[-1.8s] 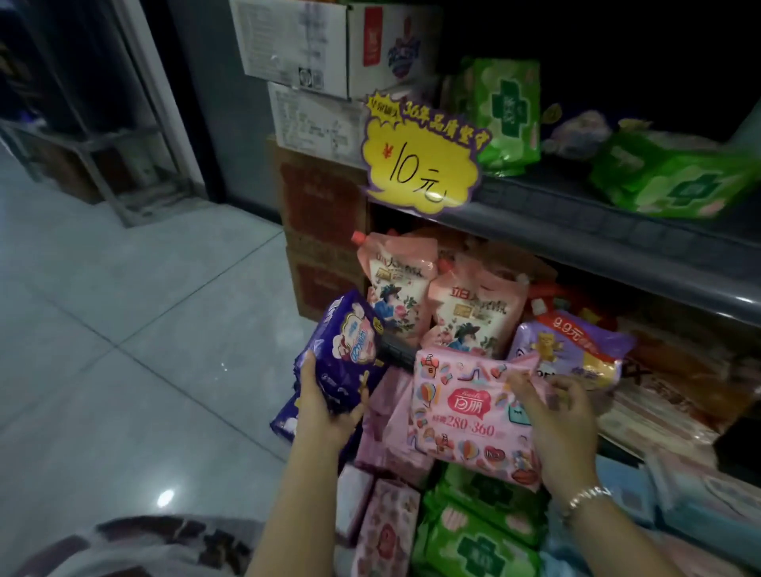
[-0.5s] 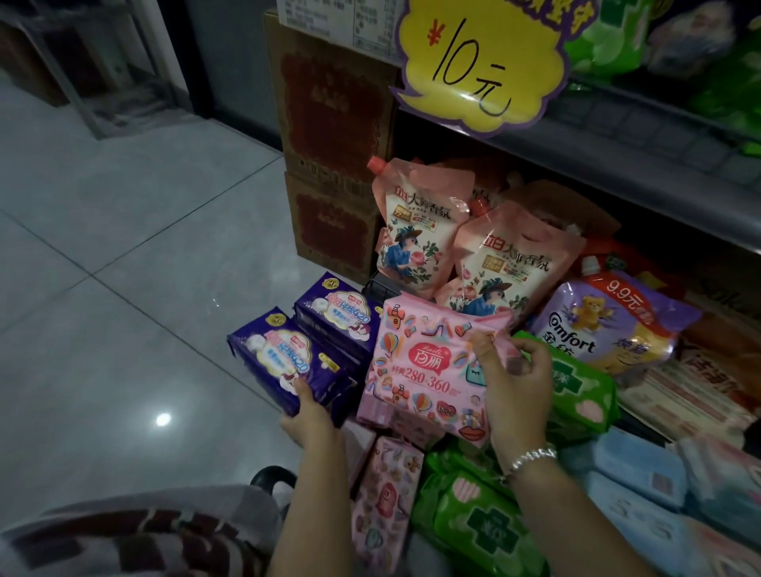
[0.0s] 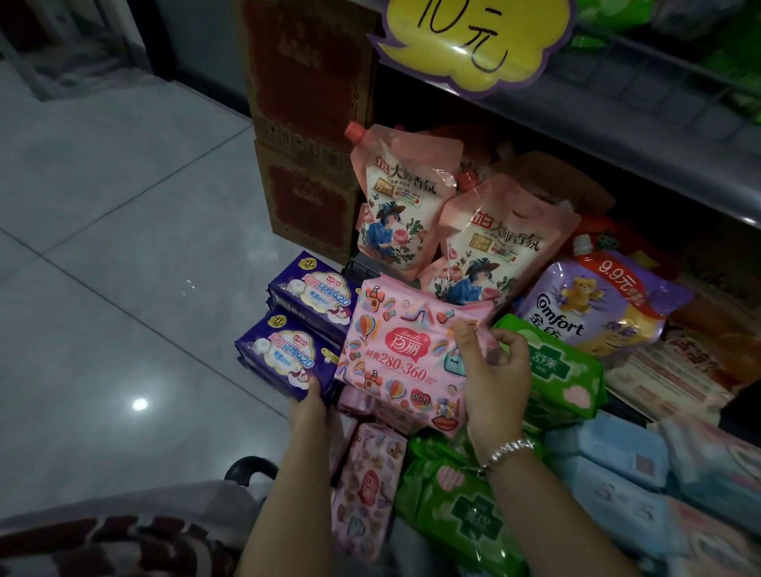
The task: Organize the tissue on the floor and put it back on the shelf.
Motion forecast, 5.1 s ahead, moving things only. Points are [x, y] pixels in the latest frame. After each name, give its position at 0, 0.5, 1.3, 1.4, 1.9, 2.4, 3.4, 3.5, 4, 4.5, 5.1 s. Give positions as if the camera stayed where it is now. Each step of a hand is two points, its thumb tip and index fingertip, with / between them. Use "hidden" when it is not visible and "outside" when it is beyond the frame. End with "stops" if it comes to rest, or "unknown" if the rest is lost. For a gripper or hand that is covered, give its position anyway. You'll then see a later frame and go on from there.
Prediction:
large pink patterned tissue pack: [410, 353] [429, 399] [418, 557] [402, 547] [369, 507] [387, 523] hidden hidden hidden hidden hidden
green tissue pack with cross logo: [735, 65] [735, 65] [735, 65] [735, 65] [735, 65] [735, 65] [735, 65] [735, 65] [746, 99] outside [739, 69]
green tissue pack with cross logo: [612, 18] [612, 18] [612, 18] [612, 18] [612, 18] [612, 18] [612, 18] [612, 18] [612, 18] [612, 18] outside
left hand: [316, 376]/[312, 393] [299, 363]/[300, 380] [312, 425]/[347, 417] [340, 455]/[349, 446] [349, 488]/[329, 491] [359, 492]/[329, 506] outside outside outside outside outside
right hand: [452, 320]/[480, 334] [470, 352]/[495, 358] [414, 372]/[419, 359] [400, 396]/[407, 376] [389, 440]/[388, 441] [403, 442]/[400, 423] outside outside outside outside outside

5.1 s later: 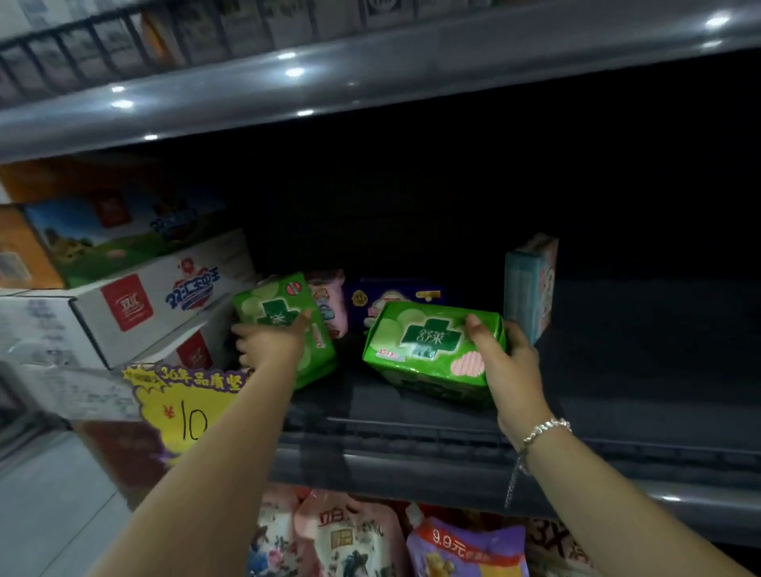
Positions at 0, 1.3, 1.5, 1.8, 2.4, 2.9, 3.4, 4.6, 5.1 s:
green tissue pack with cross logo: [433, 349] outside outside outside outside outside outside outside outside
green tissue pack with cross logo: [285, 324] outside outside outside outside outside hidden outside outside
left hand: [305, 310]/[235, 327] outside/[265, 519] outside outside outside outside outside outside outside
right hand: [463, 318]/[470, 315] outside outside outside outside outside outside outside outside

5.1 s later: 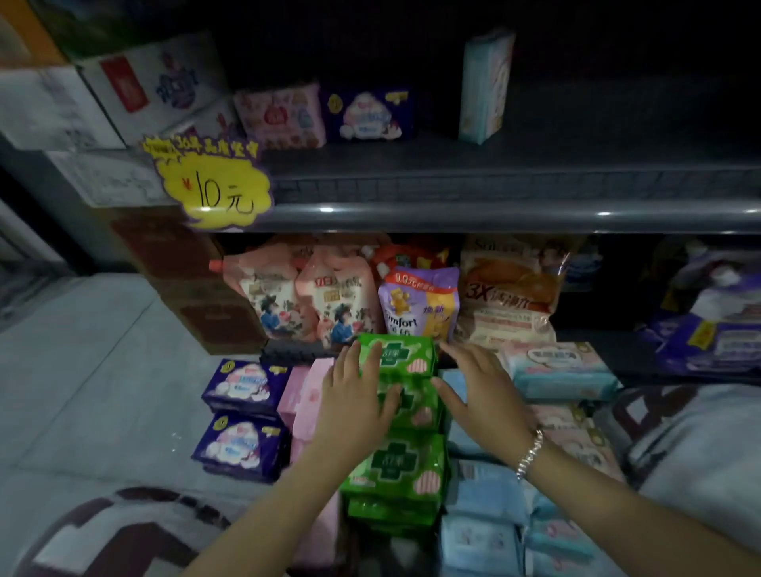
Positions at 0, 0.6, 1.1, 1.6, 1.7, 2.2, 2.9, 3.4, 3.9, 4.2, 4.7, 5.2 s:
pastel pink and blue tissue pack: [486, 87] [486, 87] [481, 92] [472, 122] [473, 124] [468, 123] [497, 96] [524, 271] [436, 357] [371, 370] [316, 395] [315, 396]
purple tissue pack: [369, 114] [369, 114] [369, 114] [369, 114] [369, 114] [371, 111] [393, 73] [415, 279] [304, 374] [221, 383] [234, 438] [236, 437]
left hand: [398, 378]/[374, 337] [467, 160]/[452, 125] [497, 80]/[466, 59] [463, 79]/[461, 88] [435, 73]/[419, 77] [398, 116]/[374, 97] [412, 55]/[367, 51] [435, 254]/[392, 254] [316, 343]/[288, 354] [239, 370]/[221, 343] [247, 434]/[251, 405] [247, 417]/[245, 391]
right hand: [429, 376]/[440, 344] [490, 164]/[500, 127] [498, 101]/[508, 76] [484, 98]/[493, 98] [484, 97]/[493, 96] [479, 100]/[491, 80] [512, 59]/[533, 42] [550, 261]/[560, 237] [437, 353]/[448, 326] [359, 360]/[374, 336] [295, 386]/[312, 362] [293, 387]/[313, 363]

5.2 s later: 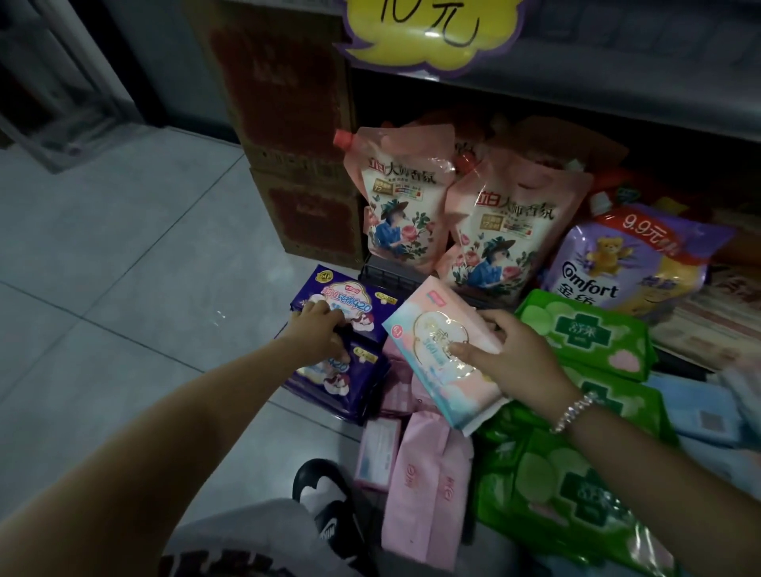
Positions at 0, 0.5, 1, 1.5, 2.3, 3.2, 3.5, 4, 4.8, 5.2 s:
pastel pink and blue tissue pack: [446, 353] [529, 355] outside outside outside outside outside outside outside outside
left hand: [347, 351]/[344, 316] [434, 287]/[446, 282] outside/[758, 464] outside outside outside outside outside outside outside
right hand: [446, 345]/[467, 316] [530, 333]/[544, 313] outside outside outside outside outside outside outside outside

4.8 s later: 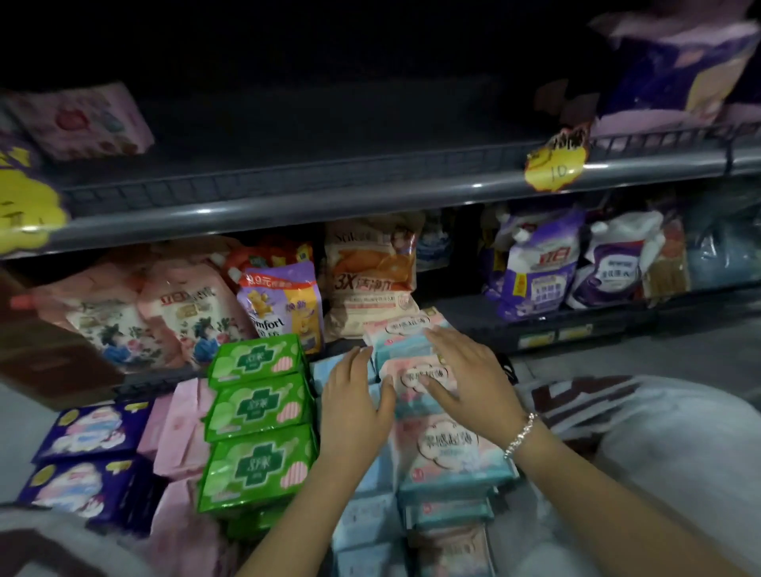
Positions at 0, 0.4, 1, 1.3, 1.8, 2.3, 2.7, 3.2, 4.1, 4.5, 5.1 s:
small pink patterned tissue pack: [81, 121] [81, 121] [81, 121] [92, 125] [106, 128] [133, 94] [138, 203] [126, 395] [167, 452] [158, 455] [146, 448]
left hand: [390, 372]/[371, 351] [257, 252]/[245, 238] [76, 105]/[42, 63] [74, 119]/[28, 71] [83, 107]/[39, 88] [82, 67]/[58, 60] [54, 159]/[27, 135] [69, 391]/[68, 390] [141, 458]/[151, 491] [138, 462]/[124, 478] [151, 433]/[132, 424]
right hand: [419, 376]/[426, 334] [297, 245]/[295, 213] [107, 120]/[88, 72] [104, 116]/[91, 66] [112, 106]/[131, 88] [141, 48]/[165, 35] [164, 145]/[185, 130] [135, 362]/[163, 319] [155, 428]/[158, 395] [155, 437]/[158, 394] [187, 417]/[187, 385]

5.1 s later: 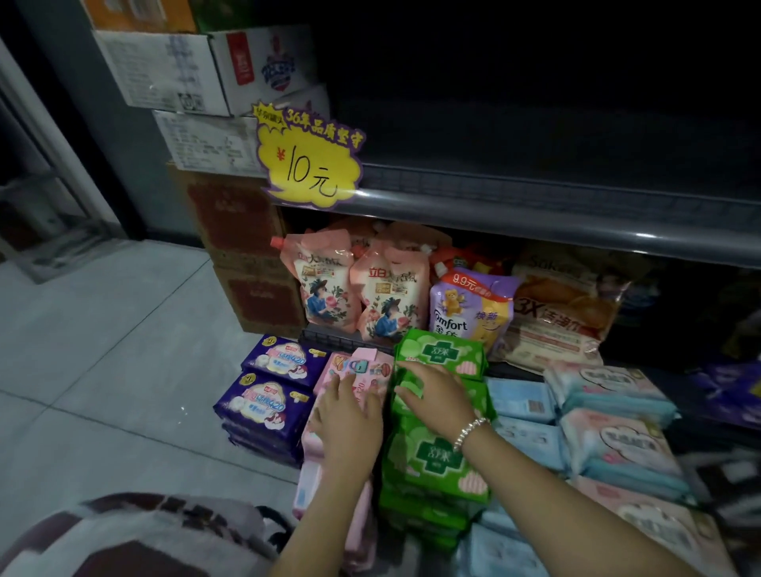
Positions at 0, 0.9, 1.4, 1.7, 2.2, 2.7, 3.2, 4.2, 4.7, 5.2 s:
green tissue pack with cross logo: [473, 399] [473, 399] [473, 399] [473, 399] [463, 394] [482, 374] [521, 356] [504, 360] [466, 374] [457, 385]
left hand: [367, 387]/[348, 371] [592, 402]/[570, 388] [497, 392]/[475, 369] [444, 394]/[415, 378] [443, 387]/[409, 373] [472, 349]/[427, 340] [497, 367]/[445, 318] [479, 338]/[453, 316] [439, 350]/[422, 332] [429, 383]/[415, 356]
right hand: [394, 385]/[394, 356] [654, 417]/[654, 400] [565, 411]/[560, 397] [503, 422]/[500, 406] [489, 413]/[479, 395] [499, 390]/[493, 382] [547, 358]/[540, 342] [537, 361]/[528, 339] [500, 384]/[499, 361] [484, 410]/[487, 392]

